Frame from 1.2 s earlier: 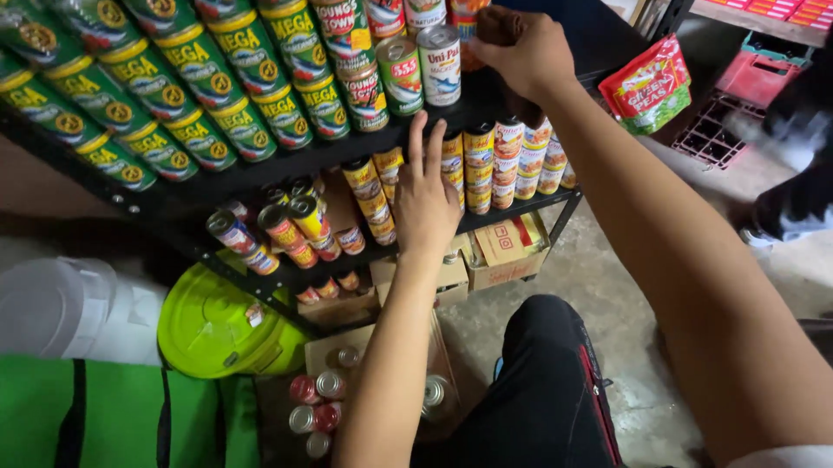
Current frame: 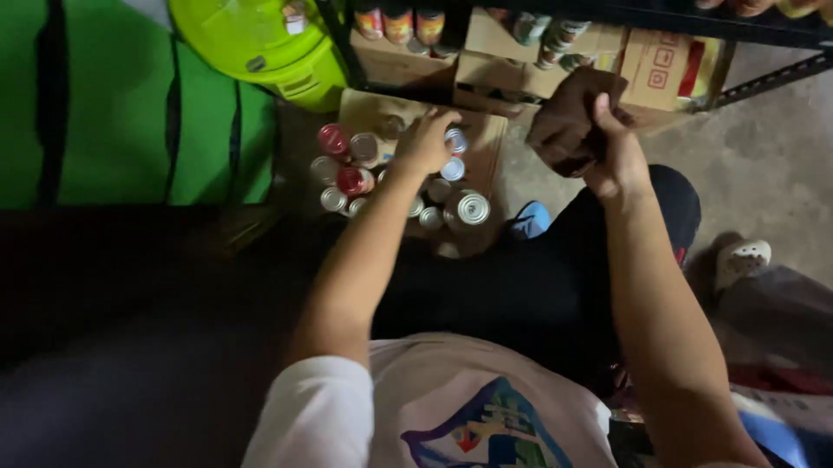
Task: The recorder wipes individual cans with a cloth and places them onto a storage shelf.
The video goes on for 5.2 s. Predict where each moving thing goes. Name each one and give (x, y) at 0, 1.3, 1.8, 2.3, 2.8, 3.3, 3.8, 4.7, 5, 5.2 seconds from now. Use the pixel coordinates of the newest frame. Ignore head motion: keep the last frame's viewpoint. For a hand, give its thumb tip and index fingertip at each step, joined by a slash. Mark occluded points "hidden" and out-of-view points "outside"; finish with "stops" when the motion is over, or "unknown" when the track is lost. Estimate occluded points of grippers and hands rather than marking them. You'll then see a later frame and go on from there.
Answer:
brown cloth: (570, 120) (568, 132) (566, 135) (564, 133) (561, 126) (504, 102) (483, 90) (532, 92) (487, 112) (493, 108)
red-labelled can: (450, 170) (431, 159) (454, 170) (468, 138) (475, 126) (477, 129) (478, 132) (505, 122) (476, 107) (464, 115)
left hand: (450, 144)/(456, 124) (429, 119)/(426, 144) (461, 186)/(465, 160) (455, 104)/(472, 117) (481, 139)/(465, 98) (504, 161)/(506, 97) (449, 90)/(485, 72) (474, 94)/(514, 82) (444, 97)/(489, 90) (428, 80)/(491, 64)
right hand: (603, 101)/(588, 95) (590, 108)/(573, 107) (589, 111)/(574, 106) (584, 110)/(577, 99) (579, 103)/(571, 98) (516, 132)/(521, 105) (484, 151)/(473, 105) (519, 120)/(513, 96) (488, 150)/(479, 124) (506, 133)/(505, 99)

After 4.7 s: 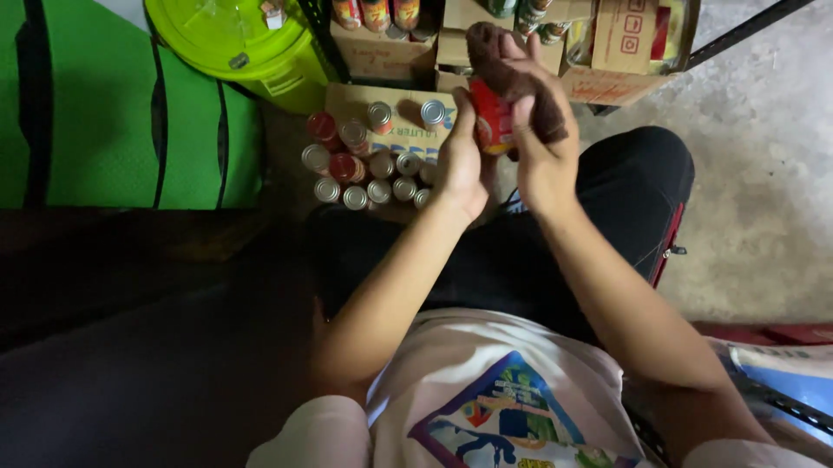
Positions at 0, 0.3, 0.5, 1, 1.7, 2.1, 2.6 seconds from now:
brown cloth: (518, 81) (476, 104) (481, 99) (464, 116) (503, 130) (512, 134) (559, 120)
red-labelled can: (491, 114) (462, 102) (451, 110) (432, 74) (440, 77) (448, 81) (473, 115)
left hand: (458, 90)/(494, 75) (429, 95)/(472, 85) (414, 78)/(472, 58) (421, 82)/(437, 59) (395, 80)/(432, 56) (423, 88)/(443, 65) (482, 137)/(467, 67)
right hand: (508, 109)/(499, 86) (481, 141)/(469, 117) (497, 122)/(492, 90) (495, 131)/(488, 99) (497, 121)/(523, 94) (496, 133)/(508, 99) (539, 116)/(554, 89)

